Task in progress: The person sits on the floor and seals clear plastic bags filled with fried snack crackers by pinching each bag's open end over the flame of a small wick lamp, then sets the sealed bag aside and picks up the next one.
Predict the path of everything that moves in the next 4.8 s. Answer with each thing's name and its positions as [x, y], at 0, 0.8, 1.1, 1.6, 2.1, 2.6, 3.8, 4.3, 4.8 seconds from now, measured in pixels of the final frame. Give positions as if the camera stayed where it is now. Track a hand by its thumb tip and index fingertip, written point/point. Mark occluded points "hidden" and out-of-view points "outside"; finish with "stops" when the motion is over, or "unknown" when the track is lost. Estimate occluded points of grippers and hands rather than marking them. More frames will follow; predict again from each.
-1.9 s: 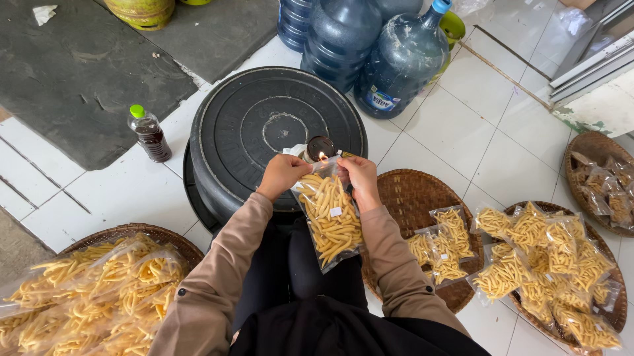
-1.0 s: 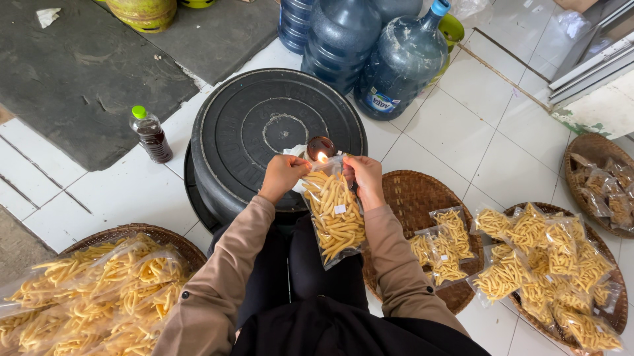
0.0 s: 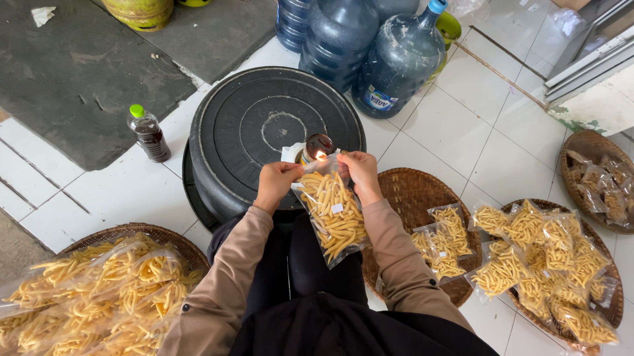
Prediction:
clear bag of yellow stick crackers: [331, 210] [324, 214] [328, 210] [331, 209] [334, 207] [338, 207] [344, 206] [348, 206] [352, 206]
left hand: [305, 165]/[304, 163] [294, 170]/[293, 170] [298, 166]/[298, 165] [303, 163]/[302, 162] [308, 161]/[306, 159] [310, 162]/[302, 151] [315, 159]/[305, 152] [317, 158]/[304, 154] [321, 158]/[305, 154]
right hand: [337, 150]/[339, 156] [326, 154]/[329, 161] [332, 151]/[334, 157] [337, 150]/[338, 155] [343, 148]/[342, 154] [347, 148]/[347, 154] [357, 147]/[358, 153] [361, 146]/[362, 152] [367, 147]/[367, 153]

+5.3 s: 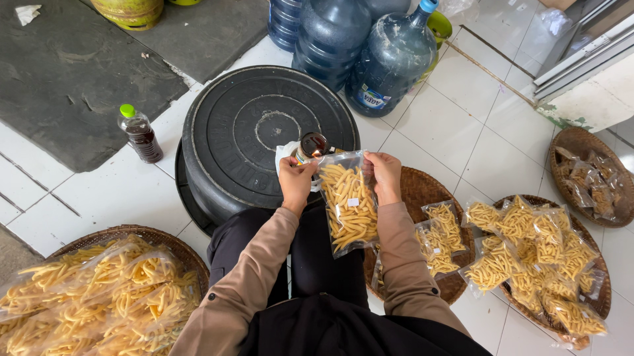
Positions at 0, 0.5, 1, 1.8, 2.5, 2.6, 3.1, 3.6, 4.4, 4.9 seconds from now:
clear bag of yellow stick crackers: [349, 204] [351, 204] [352, 203] [349, 202] [339, 202] [338, 202] [328, 205] [316, 213] [301, 238] [296, 254]
left hand: [317, 155]/[297, 155] [319, 153]/[299, 157] [322, 153]/[302, 157] [316, 154]/[297, 158] [302, 159]/[284, 163] [301, 160]/[282, 163] [289, 163]/[270, 168] [273, 172]/[255, 176] [282, 206]/[290, 199] [280, 224]/[287, 214]
right hand: [364, 146]/[365, 152] [368, 148]/[368, 154] [373, 150]/[372, 155] [370, 146]/[370, 152] [352, 144]/[354, 149] [350, 143]/[352, 148] [335, 145]/[338, 151] [321, 150]/[323, 156] [324, 203]/[339, 178] [311, 231]/[308, 198]

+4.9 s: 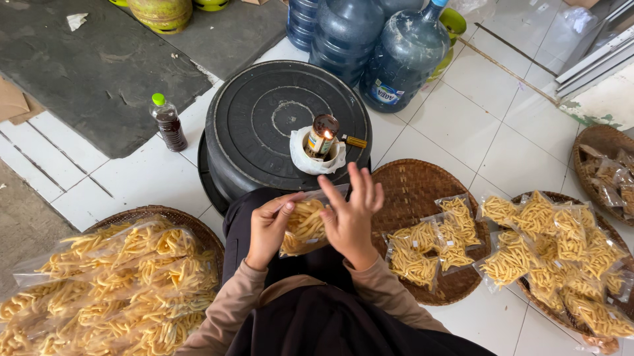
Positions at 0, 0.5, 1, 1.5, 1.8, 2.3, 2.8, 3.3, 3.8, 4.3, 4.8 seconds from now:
clear bag of yellow stick crackers: [306, 223] [310, 241] [305, 248] [404, 227] [423, 237] [400, 227] stops
clear bag of yellow stick crackers: [175, 244] [175, 244] [175, 244] [175, 244] [175, 244] [173, 248] [181, 209] [293, 244] [309, 253] [317, 263] [319, 263]
left hand: [293, 203]/[300, 195] [299, 215]/[301, 207] [290, 218]/[295, 211] [206, 216]/[213, 222] [174, 255]/[139, 257] [192, 243]/[150, 245] [177, 220]/[186, 215] [288, 234]/[291, 233] [308, 244]/[295, 213] [317, 252]/[307, 229] [322, 254]/[319, 240]
right hand: [322, 206]/[320, 177] [330, 209]/[331, 198] [324, 221]/[324, 209] [464, 222]/[463, 214] [461, 219]/[459, 217] [428, 241]/[444, 245] [372, 212]/[373, 205] [323, 258]/[301, 209] [343, 252]/[322, 220] [304, 253]/[312, 245] [325, 244]/[328, 242]

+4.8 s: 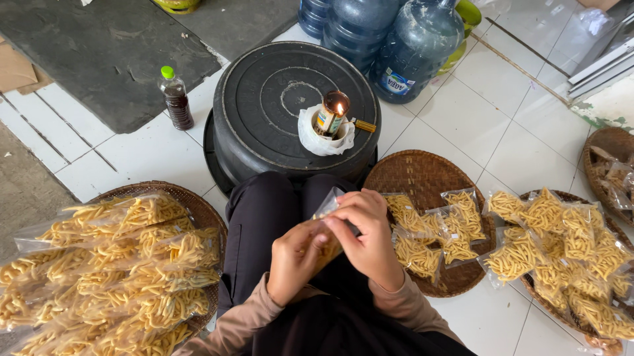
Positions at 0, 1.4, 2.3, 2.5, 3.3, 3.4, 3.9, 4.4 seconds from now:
clear bag of yellow stick crackers: [325, 237] [318, 238] [320, 245] [320, 246] [316, 247] [320, 247] [316, 244] [310, 246]
left hand: [327, 232]/[324, 219] [316, 269]/[302, 199] [315, 239]/[311, 226] [298, 222]/[303, 216] [294, 224]/[303, 218] [300, 226]/[309, 216] [299, 231]/[299, 210] [286, 225]/[283, 220]
right hand: [331, 222]/[335, 219] [343, 218]/[341, 211] [344, 220]/[335, 213] [352, 208]/[346, 208] [349, 217]/[345, 212] [354, 215]/[350, 208] [350, 228]/[346, 211] [344, 220]/[346, 218]

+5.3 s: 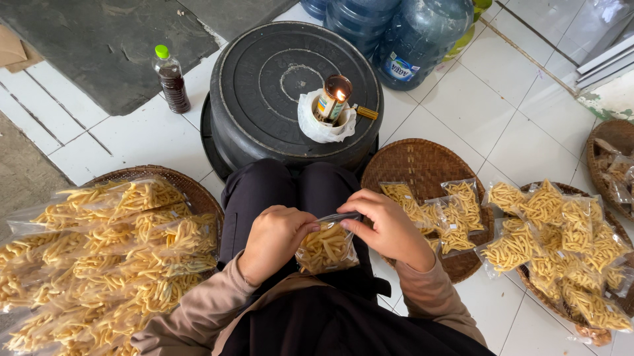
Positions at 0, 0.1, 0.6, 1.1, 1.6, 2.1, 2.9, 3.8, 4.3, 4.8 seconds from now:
clear bag of yellow stick crackers: [326, 246] [326, 247] [315, 251] [317, 246] [323, 244] [331, 235] [325, 211] [338, 188] [334, 185] [335, 183]
left hand: [318, 226]/[314, 224] [318, 227]/[314, 225] [311, 225]/[310, 222] [312, 228]/[311, 228] [297, 233]/[296, 232] [337, 219]/[334, 213] [324, 176]/[321, 178] [332, 135]/[329, 142] [327, 130]/[326, 138] [328, 128]/[326, 136]
right hand: [344, 225]/[342, 212] [336, 228]/[338, 214] [325, 218]/[322, 223] [345, 220]/[334, 223] [350, 219]/[347, 225] [351, 214]/[344, 216] [348, 167]/[349, 170] [347, 135]/[344, 137] [339, 129]/[338, 135] [338, 125]/[338, 131]

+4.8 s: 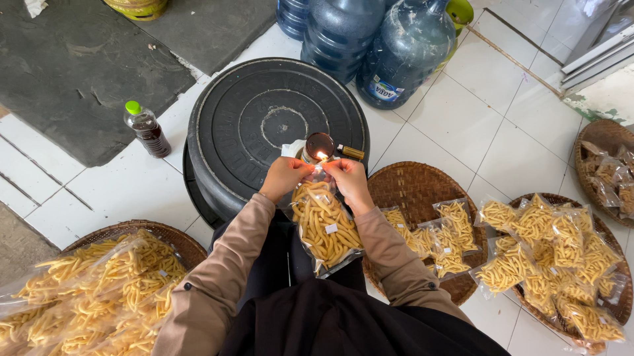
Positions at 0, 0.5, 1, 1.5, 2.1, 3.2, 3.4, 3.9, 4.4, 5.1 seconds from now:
clear bag of yellow stick crackers: [325, 222] [327, 221] [330, 218] [330, 216] [332, 213] [331, 211] [329, 212] [324, 215] [329, 209] [335, 207]
left hand: [314, 166]/[313, 173] [316, 164]/[314, 173] [316, 164]/[314, 170] [313, 163]/[312, 169] [311, 162]/[308, 167] [304, 163]/[303, 167] [300, 164]/[299, 170] [294, 168]/[294, 172] [302, 165]/[300, 165] [307, 161]/[306, 163]
right hand: [324, 162]/[324, 167] [326, 161]/[327, 167] [330, 158]/[331, 163] [333, 157]/[333, 161] [337, 154]/[336, 158] [338, 152]/[338, 156] [335, 153]/[334, 157] [328, 155]/[328, 160] [336, 150]/[336, 155] [345, 149]/[346, 155]

